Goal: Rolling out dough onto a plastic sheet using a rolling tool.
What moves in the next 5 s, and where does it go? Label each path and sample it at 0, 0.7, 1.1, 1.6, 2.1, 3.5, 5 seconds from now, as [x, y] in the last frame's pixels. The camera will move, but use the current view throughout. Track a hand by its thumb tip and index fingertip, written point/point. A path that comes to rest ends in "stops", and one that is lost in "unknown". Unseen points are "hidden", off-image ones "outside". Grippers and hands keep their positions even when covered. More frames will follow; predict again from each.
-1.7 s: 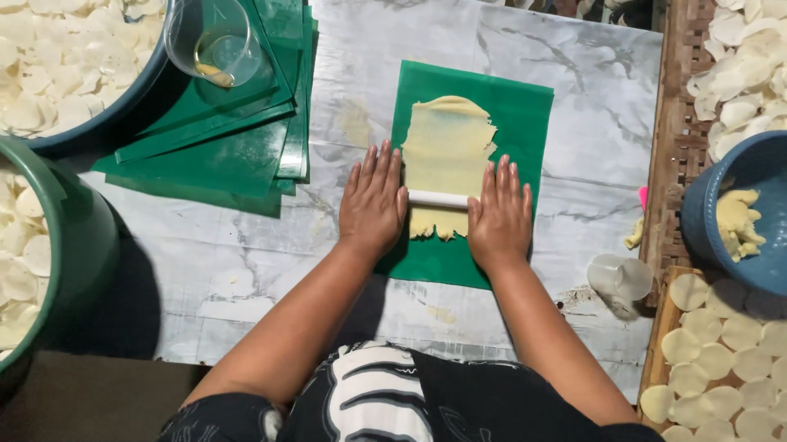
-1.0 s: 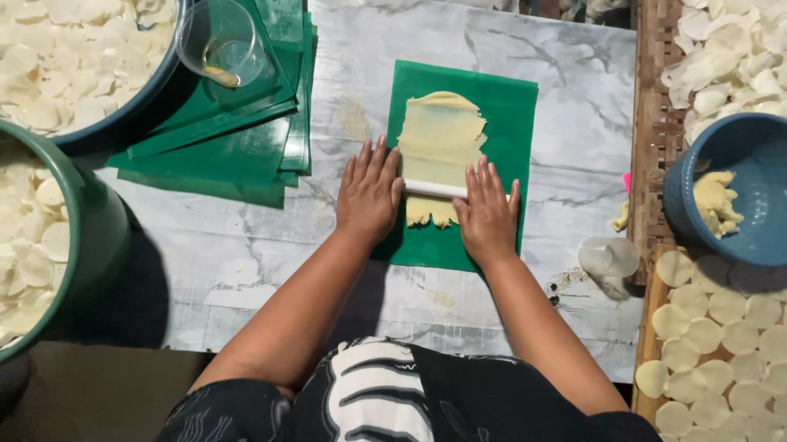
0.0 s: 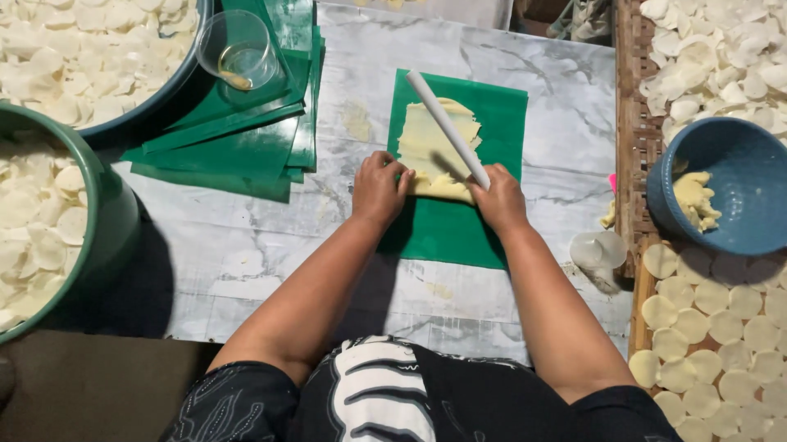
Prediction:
white rolling pin: [453, 135] [436, 186] [433, 190] [436, 169] [433, 206] [435, 169] [431, 180]
left hand: [412, 173]/[403, 178] [404, 163]/[400, 133] [400, 172]/[392, 138] [400, 127]/[390, 95] [399, 204]/[396, 173] [399, 122]/[387, 86] [397, 152]/[392, 117]
right hand: [469, 184]/[474, 179] [462, 175]/[478, 147] [468, 183]/[480, 157] [465, 136]/[478, 104] [471, 226]/[468, 202] [475, 131]/[493, 110] [462, 154]/[474, 124]

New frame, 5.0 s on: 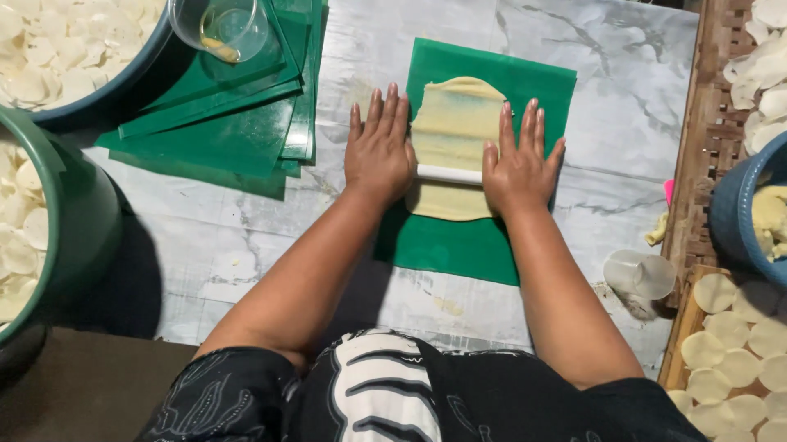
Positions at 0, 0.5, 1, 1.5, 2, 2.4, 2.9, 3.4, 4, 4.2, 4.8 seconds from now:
white rolling pin: [449, 176] [459, 191] [449, 220] [444, 246] [455, 174] [462, 133] [460, 123] [458, 114] [461, 83] stops
left hand: [410, 141]/[406, 97] [426, 129]/[408, 86] [412, 192]/[409, 149] [394, 236]/[401, 224] [423, 151]/[411, 113] [425, 58]/[407, 17] [426, 86]/[417, 45] [432, 74]/[422, 32] [429, 10]/outside outside [424, 25]/outside
right hand: [487, 146]/[505, 108] [502, 142]/[524, 107] [491, 202]/[501, 166] [484, 267]/[490, 246] [492, 163]/[524, 131] [517, 70]/[530, 37] [500, 109]/[520, 75] [488, 102]/[515, 67] [502, 27]/outside [507, 16]/outside [501, 37]/[527, 10]

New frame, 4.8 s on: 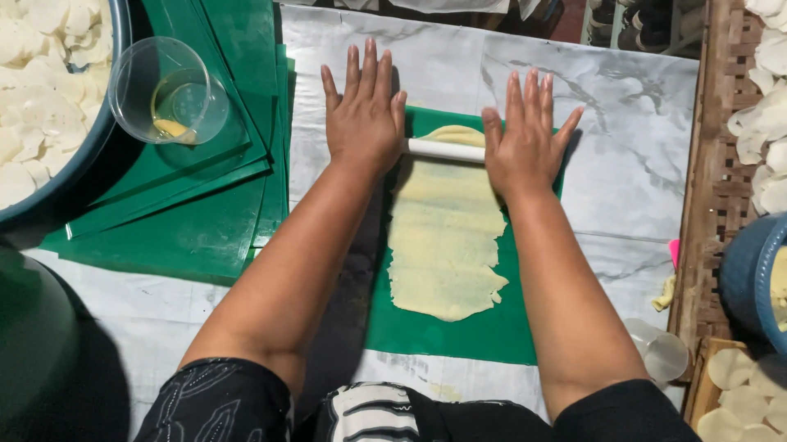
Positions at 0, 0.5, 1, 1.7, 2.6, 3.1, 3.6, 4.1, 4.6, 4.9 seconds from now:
white rolling pin: [445, 151] [445, 132] [445, 175] [437, 215] [426, 269] [428, 280] [422, 313] [416, 360] stops
yellow dough lump: hidden hidden hidden hidden hidden hidden hidden hidden outside [768, 264]
left hand: [403, 94]/[387, 50] [402, 70]/[386, 24] [395, 165]/[393, 124] [391, 182]/[381, 134] [388, 243]/[382, 197] [392, 223]/[378, 176] [386, 292]/[381, 247] [376, 369]/[377, 333] [436, 340]/[437, 301] [434, 339]/[440, 305]
right hand: [489, 109]/[515, 74] [491, 79]/[516, 48] [479, 200]/[500, 159] [485, 197]/[503, 160] [469, 258]/[482, 218] [466, 231]/[484, 193] [463, 298]/[468, 261] [457, 378]/[455, 357] [743, 323]/[736, 315] [762, 265]/outside

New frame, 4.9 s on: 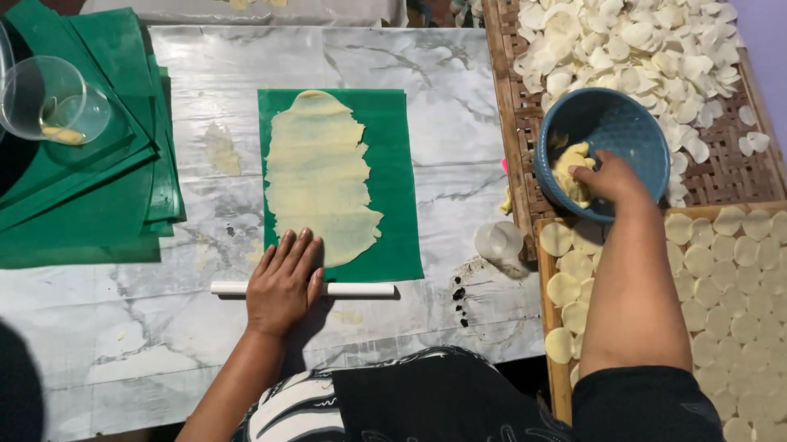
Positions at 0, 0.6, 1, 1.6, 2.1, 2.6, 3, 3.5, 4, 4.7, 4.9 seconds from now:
white rolling pin: [304, 290] [304, 291] [303, 294] [303, 295] [302, 297] [301, 299] [307, 294] [309, 305] stops
yellow dough lump: [574, 167] [590, 167] [601, 170] [586, 157] [578, 148] [605, 160] [589, 135] [369, 203] [392, 207] [384, 203] [384, 203]
small dough strip: hidden hidden hidden hidden hidden hidden [557, 171] [395, 263] [403, 231] [408, 216] [410, 217]
left hand: [321, 268]/[319, 237] [319, 270]/[320, 240] [318, 271]/[319, 242] [316, 272]/[318, 243] [316, 275]/[317, 247] [315, 276]/[316, 249] [321, 271]/[318, 248] [339, 266]/[337, 241] [384, 208]/[378, 176] [367, 240]/[353, 198] [306, 299]/[291, 275]
right hand: [571, 169]/[598, 152] [599, 154]/[601, 153] [623, 166]/[619, 172] [595, 158]/[595, 146] [594, 140]/[594, 145] [608, 135]/[605, 141] [600, 135]/[595, 105] [386, 215]/[369, 199] [401, 234]/[402, 223] [418, 220]/[413, 190] [357, 308]/[355, 288]

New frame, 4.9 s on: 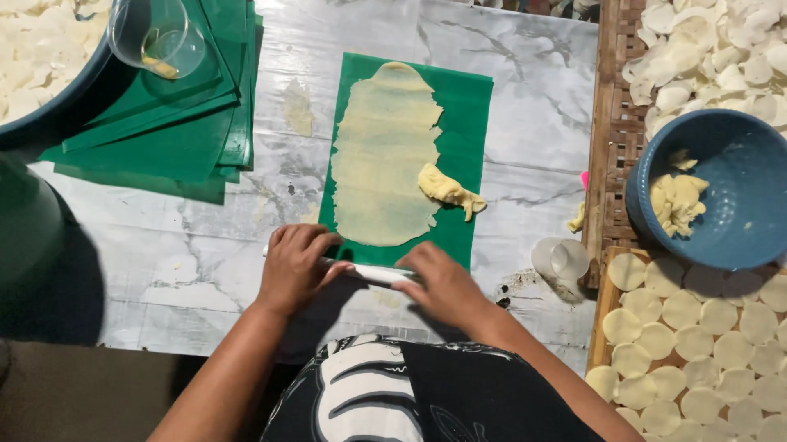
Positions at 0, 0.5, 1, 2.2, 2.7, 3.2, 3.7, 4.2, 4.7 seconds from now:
white rolling pin: [352, 269] [432, 205] [443, 185] [445, 174] [443, 177] [441, 176] [442, 184] [442, 170] [440, 182]
left hand: [349, 265]/[340, 239] [408, 208]/[407, 189] [427, 167]/[430, 139] [417, 138]/[409, 102] [414, 133]/[406, 94] [411, 141]/[399, 106] [410, 141]/[401, 104] [411, 122]/[402, 86] [410, 155]/[400, 118]
right hand: [398, 286]/[400, 265] [454, 217]/[479, 206] [485, 179]/[489, 195] [482, 153]/[490, 169] [489, 161]/[497, 145] [476, 153]/[487, 171] [491, 168]/[499, 140] [482, 139]/[500, 109] [484, 165]/[494, 184]

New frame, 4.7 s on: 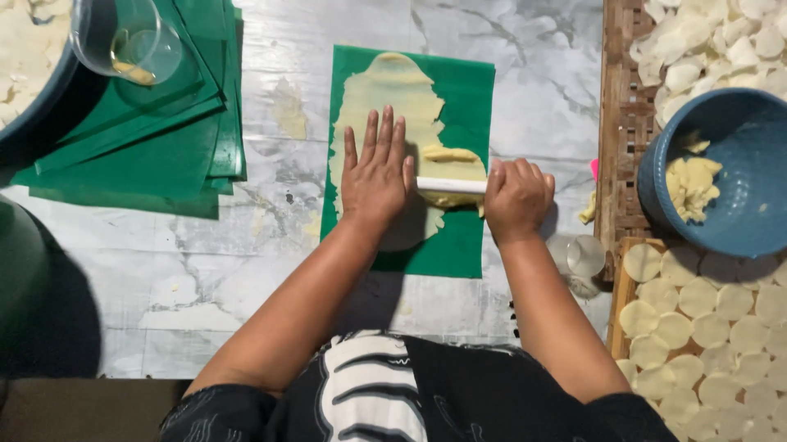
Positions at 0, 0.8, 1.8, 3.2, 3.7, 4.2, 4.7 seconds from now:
white rolling pin: [446, 185] [443, 198] [442, 206] [446, 153] [445, 151] [440, 168] [438, 186]
left hand: [414, 159]/[401, 120] [407, 177]/[396, 136] [404, 208]/[398, 171] [413, 121]/[400, 84] [409, 118]/[395, 83] [403, 155]/[386, 122] [400, 158]/[386, 120]
right hand: [491, 164]/[501, 183] [486, 184]/[505, 151] [482, 218]/[490, 190] [491, 131]/[505, 99] [484, 127]/[502, 95] [477, 159]/[492, 133] [475, 162]/[495, 129]

